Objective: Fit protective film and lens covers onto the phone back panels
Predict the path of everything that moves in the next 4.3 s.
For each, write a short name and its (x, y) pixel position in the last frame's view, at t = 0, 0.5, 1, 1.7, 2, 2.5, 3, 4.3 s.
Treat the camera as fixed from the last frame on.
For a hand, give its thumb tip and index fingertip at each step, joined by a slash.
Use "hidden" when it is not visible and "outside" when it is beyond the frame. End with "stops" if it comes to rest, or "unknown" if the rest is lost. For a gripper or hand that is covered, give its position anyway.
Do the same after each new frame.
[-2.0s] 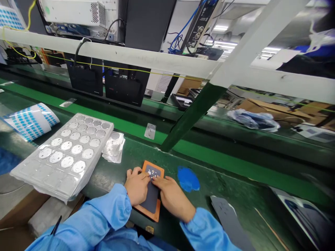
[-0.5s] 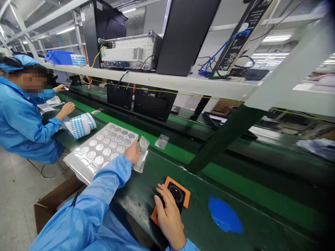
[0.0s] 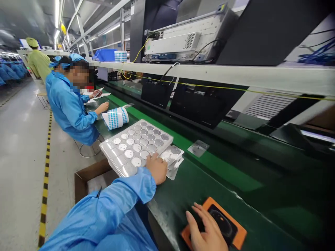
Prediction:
round white lens cover: (117, 141) (117, 141) (117, 140) (180, 198) (222, 215) (219, 218) (220, 219) (222, 221)
left hand: (167, 171)/(167, 168) (119, 143)/(116, 140) (118, 144)/(116, 139) (170, 191)/(170, 189) (195, 215)/(199, 211) (198, 220)/(203, 220) (206, 212)/(213, 214) outside/(241, 247)
right hand: (187, 212)/(190, 207) (188, 214)/(190, 208) (189, 214)/(192, 207) (189, 220)/(186, 203) (233, 230)/(225, 219) (222, 230)/(215, 217) (225, 236)/(217, 218) outside

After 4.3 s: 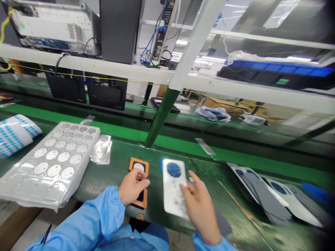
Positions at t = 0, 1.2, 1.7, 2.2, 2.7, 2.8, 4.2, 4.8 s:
grey phone back panel: (175, 188) (135, 200) (134, 201) (134, 202) (134, 199) (134, 199) (130, 170) (144, 174)
small round blue film: (174, 169) (140, 181) (140, 183) (140, 183) (141, 181) (141, 181) (109, 156) (109, 156)
left hand: (147, 182)/(146, 176) (135, 192)/(139, 184) (135, 194)/(139, 185) (135, 194)/(139, 185) (133, 192)/(138, 183) (133, 192)/(137, 183) (129, 174)/(131, 167) (111, 156)/(111, 152)
right hand: (184, 184)/(189, 173) (142, 187)/(138, 188) (140, 189)/(137, 192) (142, 189)/(138, 191) (139, 191)/(138, 195) (138, 190)/(137, 195) (129, 194)/(132, 172) (147, 182)/(142, 177)

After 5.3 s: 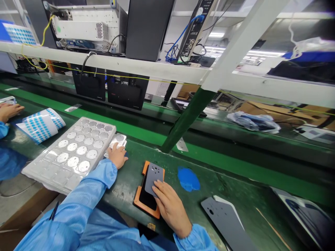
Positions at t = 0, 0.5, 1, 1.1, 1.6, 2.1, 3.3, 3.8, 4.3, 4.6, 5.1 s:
grey phone back panel: (154, 181) (152, 184) (152, 186) (152, 185) (152, 188) (151, 192) (151, 186) (143, 176) (126, 156) (118, 147) (120, 146)
left hand: (127, 157)/(127, 152) (141, 169)/(144, 164) (148, 179)/(152, 176) (148, 182)/(152, 178) (147, 185)/(151, 180) (138, 179)/(138, 180) (146, 187)/(143, 175) (148, 185)/(146, 185) unknown
right hand: (158, 196)/(151, 187) (157, 199)/(150, 191) (153, 201)/(148, 190) (154, 202)/(149, 190) (152, 177)/(149, 169) (139, 156)/(141, 152) (175, 183)/(176, 180) unknown

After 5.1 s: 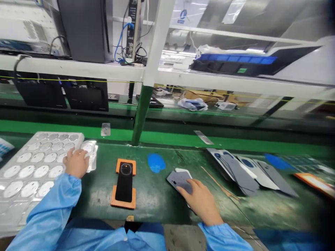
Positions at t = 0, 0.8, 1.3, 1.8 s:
grey phone back panel: (184, 188) (126, 199) (122, 202) (124, 203)
left hand: (87, 156)/(87, 153) (126, 195)/(125, 185) (120, 199)/(122, 188) (123, 199)/(125, 187)
right hand: (181, 187)/(187, 181) (129, 190)/(129, 181) (124, 190)/(121, 191) (127, 194)/(123, 192)

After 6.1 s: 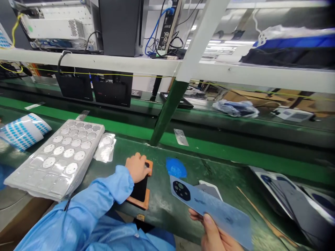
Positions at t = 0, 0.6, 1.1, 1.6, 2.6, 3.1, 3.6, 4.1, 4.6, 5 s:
grey phone back panel: (209, 208) (194, 200) (187, 195) (174, 176) (142, 179) (141, 179) (140, 187) (141, 181) (125, 157) (111, 147)
left hand: (150, 169)/(146, 159) (144, 174)/(146, 168) (141, 172)/(145, 168) (143, 173)/(144, 170) (129, 166)/(132, 168) (131, 166)/(133, 165) (138, 174)/(137, 175) (135, 185)/(135, 178) (119, 160)/(120, 156) (108, 151)/(104, 146)
right hand: (203, 215)/(194, 213) (189, 205)/(183, 204) (182, 199)/(177, 199) (169, 179)/(168, 173) (152, 184)/(142, 176) (151, 183)/(140, 177) (134, 155)/(132, 152) (144, 166)/(145, 163) (123, 187)/(123, 170) (126, 179)/(128, 172)

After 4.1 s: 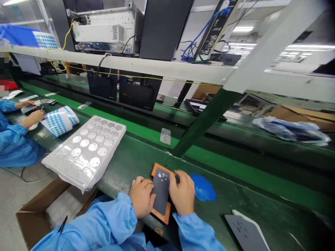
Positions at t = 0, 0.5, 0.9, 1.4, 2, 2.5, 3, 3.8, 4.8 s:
grey phone back panel: (160, 190) (145, 161) (130, 148) (127, 148) stops
grey phone back panel: (246, 234) (246, 234) (246, 234) (246, 234) (246, 234) (246, 234) (246, 234) (261, 241) hidden
round white lens cover: (76, 153) (76, 153) (76, 153) (74, 152) (94, 154) (162, 175) (162, 175) (163, 177) (163, 177)
left hand: (155, 194)/(155, 187) (140, 163)/(141, 159) (128, 152)/(125, 146) (79, 152)/(77, 149) (97, 156)/(96, 156) (148, 180)/(147, 176) (151, 180)/(154, 178) (158, 181)/(163, 180) (170, 195)/(169, 188)
right hand: (166, 175)/(167, 172) (145, 193)/(145, 176) (146, 185)/(148, 178) (145, 186)/(147, 181) (147, 188)/(145, 180) (172, 182)/(165, 177) (161, 184)/(161, 177) (242, 240)/(249, 235) unknown

